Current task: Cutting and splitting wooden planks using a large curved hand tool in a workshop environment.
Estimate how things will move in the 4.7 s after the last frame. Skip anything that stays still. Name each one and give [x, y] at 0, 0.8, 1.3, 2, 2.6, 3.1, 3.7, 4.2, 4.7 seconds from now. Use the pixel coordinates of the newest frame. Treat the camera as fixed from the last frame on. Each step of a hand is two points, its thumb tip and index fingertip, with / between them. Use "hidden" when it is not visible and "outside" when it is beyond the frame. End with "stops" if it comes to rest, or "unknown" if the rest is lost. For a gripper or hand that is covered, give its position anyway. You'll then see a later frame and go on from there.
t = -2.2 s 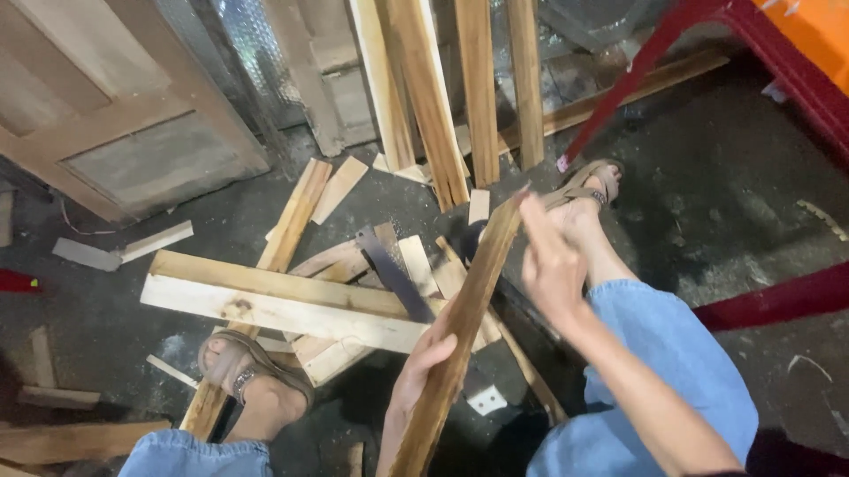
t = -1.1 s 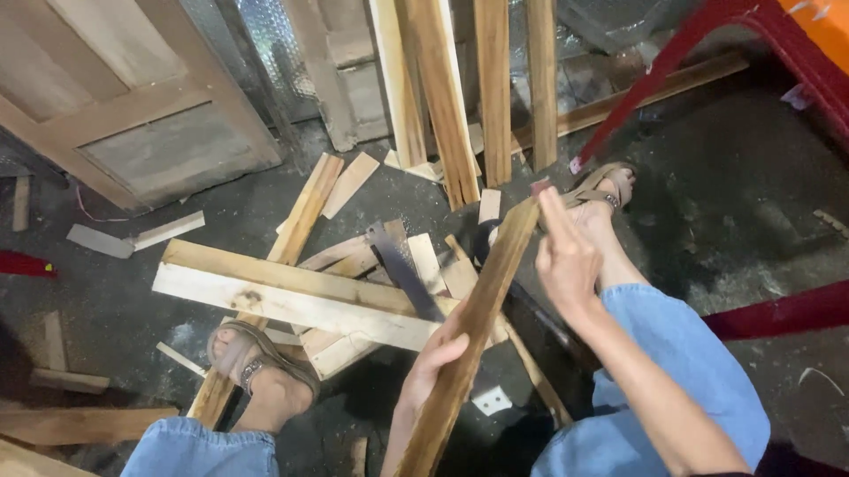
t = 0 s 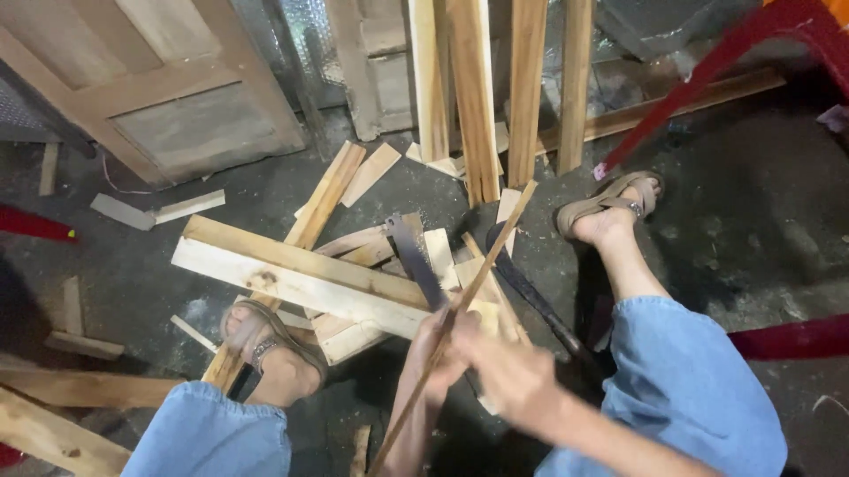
brown wooden plank: [442, 344] [431, 356] [422, 359] [413, 356] [416, 349] [428, 349] [443, 341] [477, 341] [495, 341]
small piece of sandpaper: [454, 322] [430, 354] [428, 339] [399, 402] [410, 390] [392, 409] [475, 280] [554, 202] [594, 178]
left hand: [461, 299]/[468, 302] [457, 294]/[467, 291] [447, 325]/[459, 291] [438, 314]/[441, 273] [435, 276]/[439, 268] [452, 278]/[459, 276] [470, 291]/[477, 299] [491, 313]/[513, 292] [503, 322]/[528, 302]
right hand: [493, 342]/[469, 317] [464, 392]/[434, 367] [469, 368]/[444, 346] [472, 370]/[438, 357] [444, 426]/[421, 386] [446, 439]/[418, 400] [508, 306]/[491, 280] [566, 255]/[559, 207] [592, 232]/[592, 186]

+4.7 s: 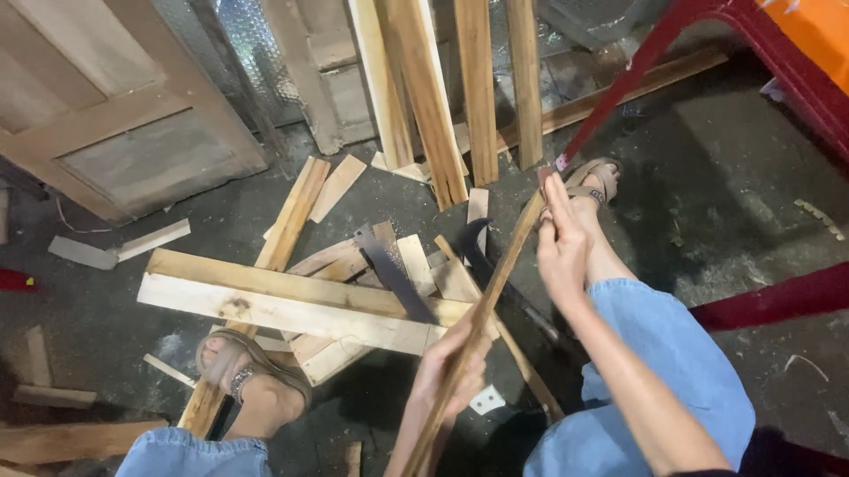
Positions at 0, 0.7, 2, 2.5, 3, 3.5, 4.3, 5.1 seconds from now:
brown wooden plank: [467, 344] [470, 346] [454, 349] [448, 349] [440, 350] [433, 345] [447, 349] [460, 349]
small piece of sandpaper: [547, 174] [544, 186] [516, 209] [509, 215] [509, 216] [454, 294] [516, 206] [538, 186]
left hand: [473, 325]/[496, 302] [473, 331]/[497, 298] [466, 325]/[486, 294] [464, 327]/[464, 279] [450, 320]/[457, 283] [448, 314]/[460, 279] [460, 328]/[460, 274] [473, 334]/[470, 282]
right hand: [550, 226]/[545, 182] [548, 234]/[550, 191] [547, 248]/[522, 203] [536, 253]/[510, 217] [514, 265]/[498, 232] [489, 312]/[467, 287] [535, 246]/[517, 219] [548, 228]/[535, 191]

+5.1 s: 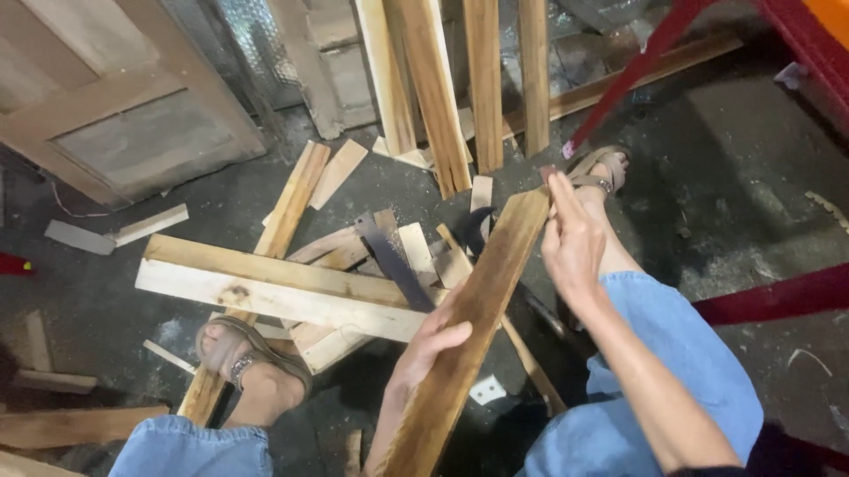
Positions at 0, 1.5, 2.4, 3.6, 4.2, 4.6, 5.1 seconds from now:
brown wooden plank: [464, 341] [400, 339] [403, 340] [425, 322] [420, 322] [419, 305] [418, 304]
small piece of sandpaper: [548, 174] [403, 345] [405, 338] [433, 282] [428, 294] [392, 429] [382, 435]
left hand: [478, 325]/[475, 272] [430, 253]/[439, 255] [430, 242]/[441, 237] [428, 275]/[441, 276] [429, 264]/[435, 260] [422, 263]/[433, 246] [420, 262]/[434, 247]
right hand: [557, 217]/[544, 179] [443, 359]/[411, 339] [457, 330]/[421, 315] [460, 317]/[436, 293] [460, 327]/[438, 305] [420, 439]/[416, 414] [423, 443]/[406, 414]

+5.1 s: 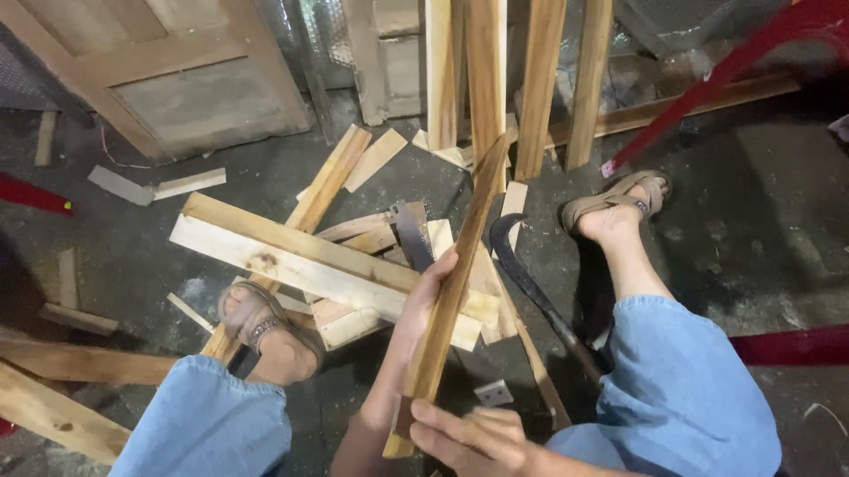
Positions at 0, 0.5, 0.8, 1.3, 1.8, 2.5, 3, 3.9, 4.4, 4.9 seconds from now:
brown wooden plank: [448, 297] [442, 300] [448, 299] [443, 303] [442, 310] [442, 303] [427, 301] [401, 261] [400, 258] [399, 254]
small piece of sandpaper: [406, 416] [418, 384] [418, 381] [449, 326] [451, 298] [426, 380] [423, 266] [361, 304] [457, 233] [444, 233]
left hand: [457, 255]/[469, 243] [443, 289]/[456, 255] [459, 254]/[466, 240] [452, 254]/[462, 234] [458, 259]/[470, 240] [453, 257]/[458, 237] [403, 266]/[428, 267] [310, 293]/[321, 281] [303, 288]/[313, 278] [292, 283]/[303, 278]
right hand: [445, 430]/[432, 400] [466, 395]/[440, 374] [482, 380]/[438, 354] [484, 347]/[452, 339] [488, 348]/[463, 328] [475, 408]/[439, 373] [450, 287]/[428, 272] [394, 329]/[376, 303] [457, 250]/[455, 266] [460, 262]/[448, 228]

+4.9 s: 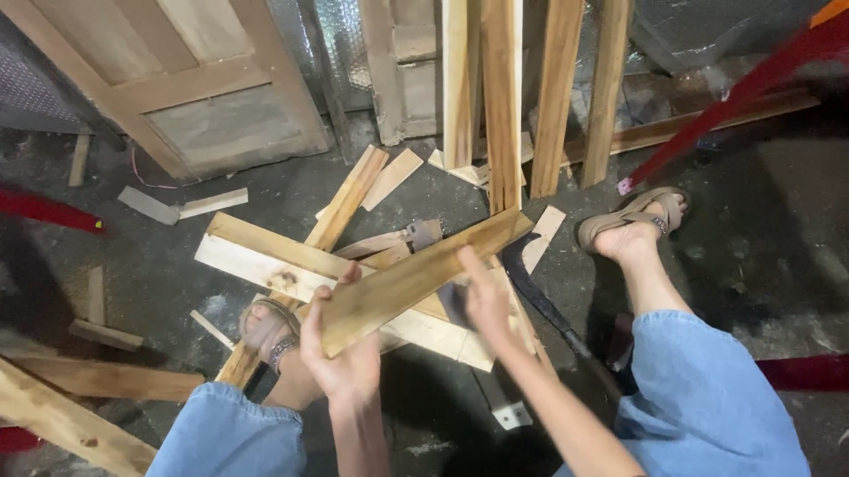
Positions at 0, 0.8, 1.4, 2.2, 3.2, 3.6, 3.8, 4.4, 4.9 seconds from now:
brown wooden plank: [422, 276] [440, 272] [439, 278] [443, 275] [834, 99] [798, 118] [764, 121] [758, 116] [750, 119]
small piece of sandpaper: [463, 250] [506, 235] [491, 221] [409, 278] hidden hidden hidden hidden hidden
left hand: [319, 304]/[329, 299] [380, 316]/[369, 265] [382, 315]/[363, 272] [390, 319]/[369, 265] [405, 266]/[410, 243] [315, 259]/[317, 248] [321, 259]/[324, 248] [327, 262]/[329, 252] [311, 267]/[312, 257]
right hand: [479, 279]/[467, 246] [500, 258]/[500, 229] [485, 239]/[473, 217] [441, 310]/[418, 280] [747, 146]/[734, 159] [788, 130]/[776, 140] [757, 132]/[748, 146] [740, 133]/[722, 148] [725, 154]/[731, 163]

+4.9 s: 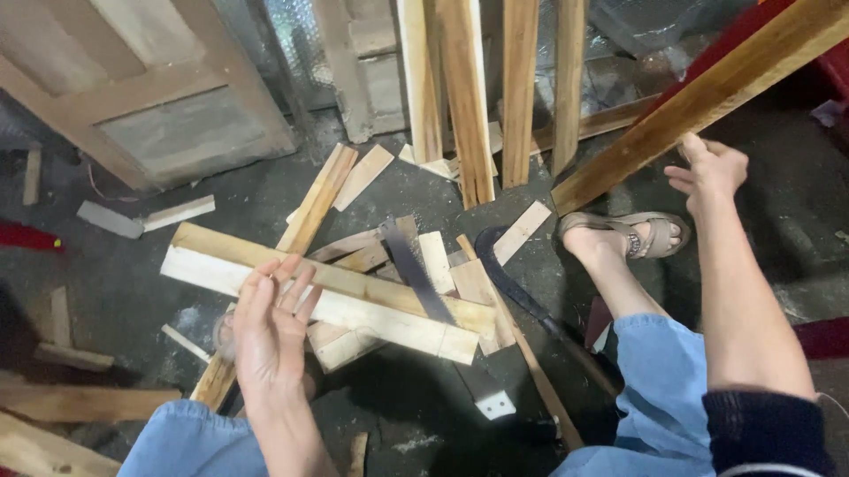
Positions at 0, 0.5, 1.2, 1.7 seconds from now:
brown wooden plank: [703, 103] [674, 124] stops
left hand: [272, 276]/[273, 266] [317, 309]/[307, 303] [394, 347]/[398, 312] [397, 336]/[391, 299]
right hand: [683, 139]/[689, 147] [514, 341]/[510, 339] [495, 344]/[511, 345] [494, 279]/[489, 280]

